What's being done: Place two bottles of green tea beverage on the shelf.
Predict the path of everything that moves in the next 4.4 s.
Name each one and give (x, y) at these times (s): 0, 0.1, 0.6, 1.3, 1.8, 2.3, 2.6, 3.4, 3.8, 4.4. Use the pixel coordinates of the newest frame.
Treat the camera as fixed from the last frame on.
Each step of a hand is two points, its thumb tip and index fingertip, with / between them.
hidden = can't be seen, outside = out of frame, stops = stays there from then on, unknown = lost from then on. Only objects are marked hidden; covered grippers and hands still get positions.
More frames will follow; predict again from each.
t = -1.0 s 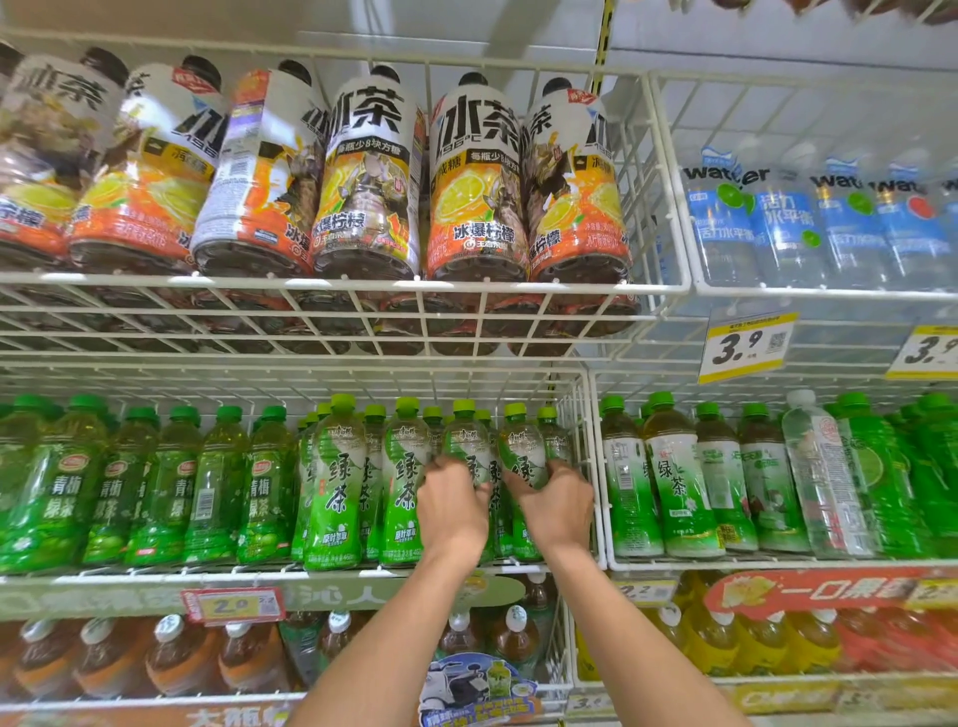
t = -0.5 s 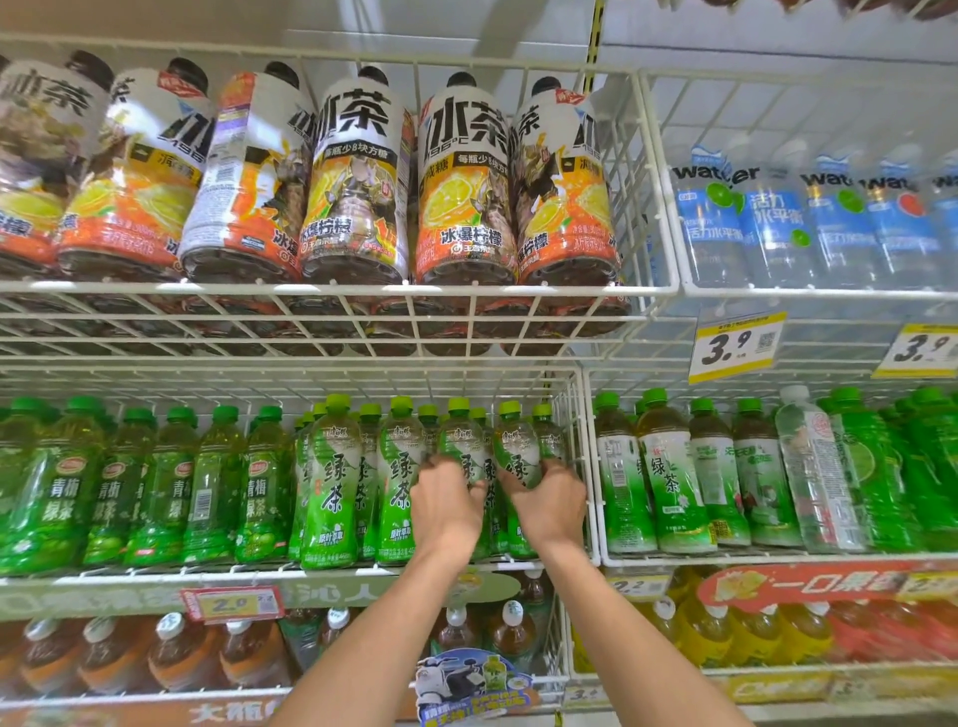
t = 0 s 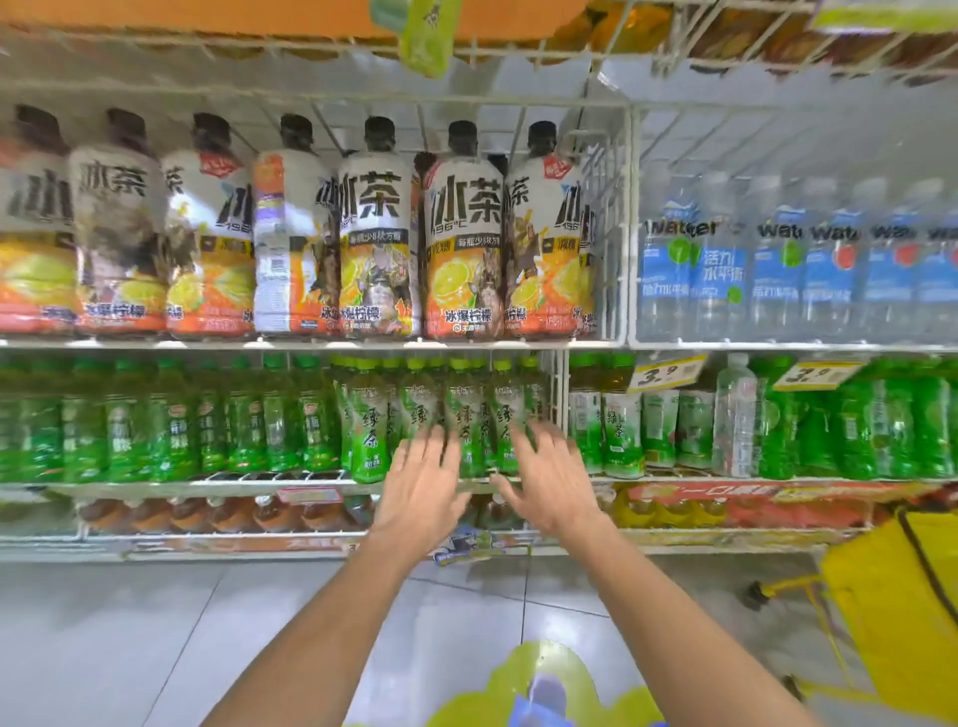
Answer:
left hand: (474, 485)/(454, 426) (465, 518)/(446, 450) (416, 692)/(389, 572) (449, 652)/(412, 523) (406, 535)/(387, 462) (395, 484)/(378, 444) (375, 475)/(352, 463) (387, 445)/(361, 459) stops
right hand: (493, 472)/(516, 424) (492, 496)/(514, 442) (488, 660)/(521, 566) (507, 628)/(542, 528) (461, 523)/(488, 467) (487, 470)/(507, 443) (502, 468)/(521, 453) (501, 450)/(519, 468) stops

